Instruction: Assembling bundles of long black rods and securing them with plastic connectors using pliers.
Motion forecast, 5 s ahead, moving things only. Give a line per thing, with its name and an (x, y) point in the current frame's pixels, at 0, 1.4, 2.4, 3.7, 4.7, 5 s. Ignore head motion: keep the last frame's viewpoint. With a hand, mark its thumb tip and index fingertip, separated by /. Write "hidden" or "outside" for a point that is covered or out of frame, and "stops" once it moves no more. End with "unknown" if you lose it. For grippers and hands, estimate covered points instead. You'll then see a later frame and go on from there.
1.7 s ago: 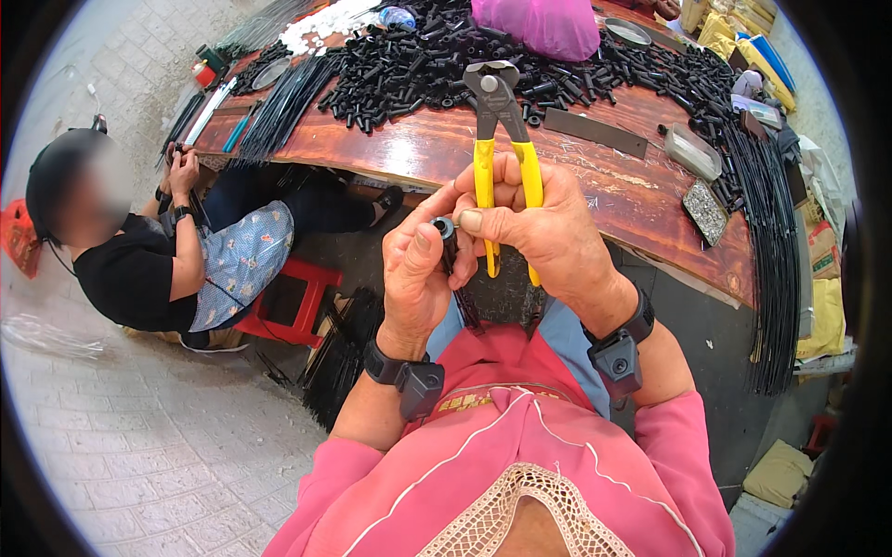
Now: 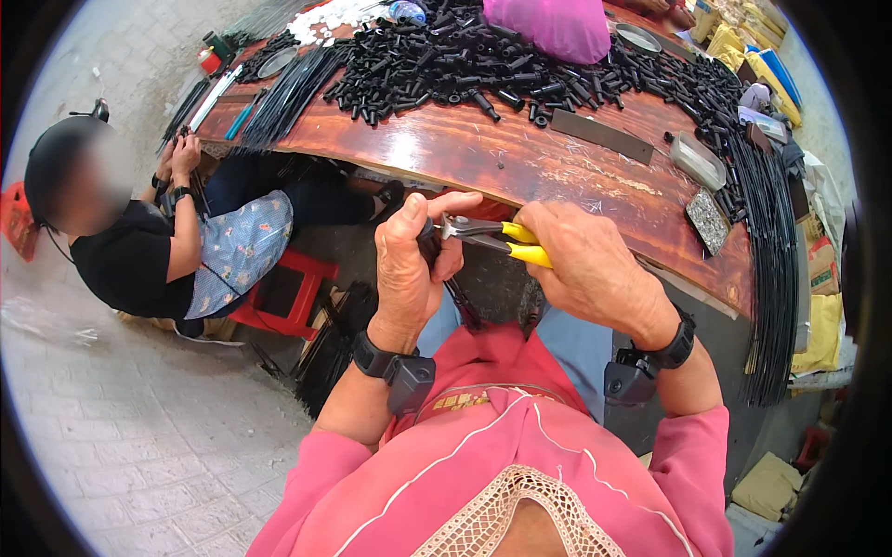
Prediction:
yellow-handled pliers: (505, 238) (484, 242) (658, 217) hidden hidden hidden
black rod bundle with plastic connector: (449, 278) (434, 286) (206, 215) (334, 323) (336, 323) (324, 342)
left hand: (406, 192)/(476, 201) (374, 198)/(455, 202) (62, 229)/(90, 209) (374, 311)/(377, 315) (355, 347)/(349, 353) (346, 377)/(341, 378)
right hand: (538, 260)/(533, 230) (526, 251)/(527, 231) (653, 226)/(669, 210) (547, 183)/(538, 168) (490, 167)/(511, 148) (499, 164)/(509, 143)

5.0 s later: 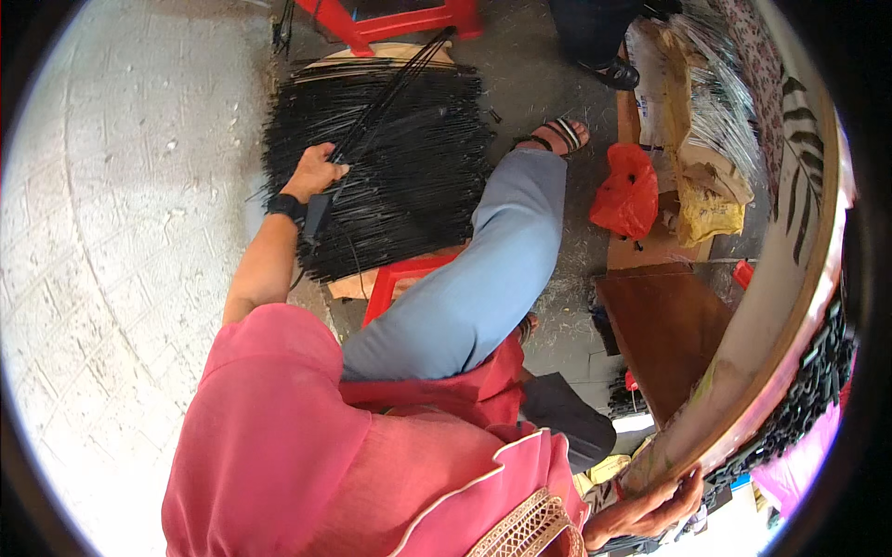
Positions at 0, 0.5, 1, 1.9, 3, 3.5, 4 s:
black rod bundle with plastic connector: (365, 125) (302, 260) (354, 226) (351, 204) (325, 334) (462, 499) (426, 544)
left hand: (343, 170)/(337, 156) (278, 277)/(290, 250) (355, 228)/(353, 201) (298, 265)/(309, 237) (324, 244)/(338, 204) (350, 219)/(352, 201) (358, 194)/(358, 178)
right hand: (680, 484)/(703, 467) (690, 454)/(709, 443) (694, 445)/(712, 439) (592, 424)/(619, 407) (375, 252)/(372, 256) outside (512, 555)/(492, 492)

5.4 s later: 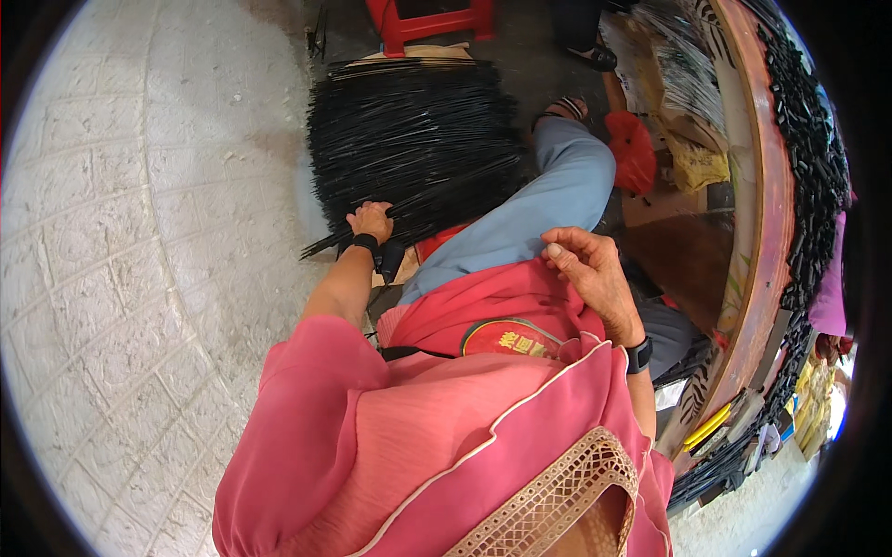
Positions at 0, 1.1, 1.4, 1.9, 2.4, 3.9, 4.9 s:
bunch of loose black rods: hidden hidden hidden hidden (684, 477) (714, 541) (798, 467)
left hand: (388, 222)/(389, 205) (439, 163)/(434, 167) (571, 112)/(567, 110) (671, 266)/(664, 262) (621, 260)/(615, 257) (653, 206)/(646, 203) (768, 410)/(767, 405)
right hand: (551, 248)/(546, 243) (671, 404)/(673, 394) (667, 488)/(665, 488) (676, 485)/(672, 483) (680, 474)/(674, 481) (718, 532)/(713, 528) (749, 496)/(750, 486)

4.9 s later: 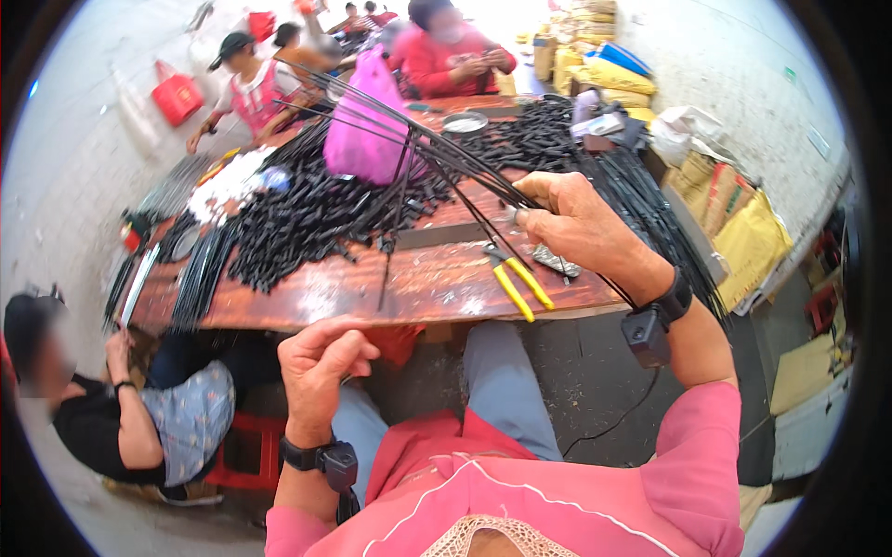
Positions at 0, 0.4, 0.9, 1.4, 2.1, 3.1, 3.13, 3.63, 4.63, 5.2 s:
bunch of loose black rods: (453, 156) (313, 257) (326, 293) (312, 277) (295, 279) (291, 308) (292, 310) (285, 297) (335, 258) (409, 231)
left hand: (356, 338)/(365, 328) (364, 282)/(378, 262) (314, 276)/(322, 230) (297, 284)/(314, 238) (299, 281)/(302, 263) (244, 300)/(265, 277) (253, 298)/(279, 280) (281, 276)/(281, 238) (338, 228)/(368, 204) (427, 233)/(448, 221)
right hand: (522, 213)/(519, 213) (427, 312)/(417, 292) (385, 363)/(386, 370) (374, 330)/(359, 354) (360, 308)/(364, 306) (336, 311)/(339, 326) (337, 313)/(341, 328) (354, 350)/(350, 340) (393, 371)/(385, 372) (429, 335)/(424, 333)

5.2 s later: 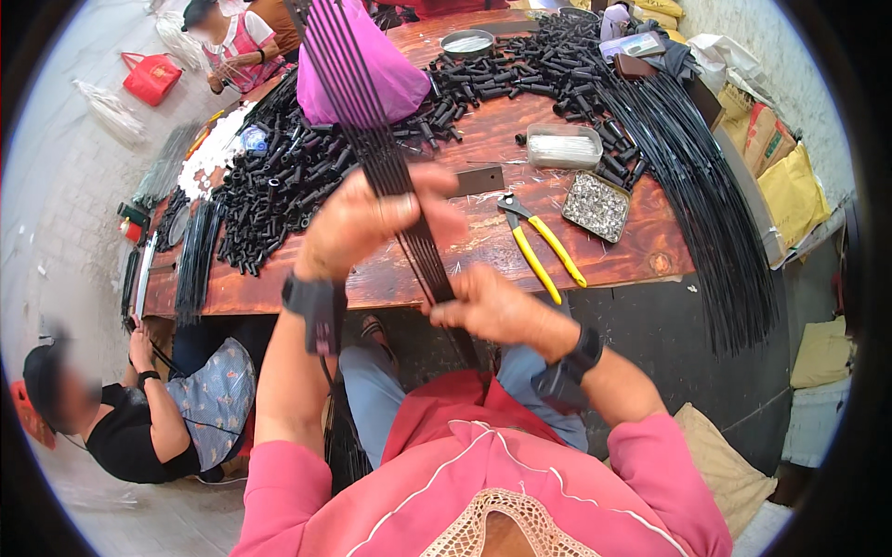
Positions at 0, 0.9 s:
bunch of loose black rods: (397, 195) (421, 263)
left hand: (414, 208)/(447, 180) (388, 276)/(380, 219)
right hand: (436, 316)/(430, 313) (456, 333)/(454, 330)

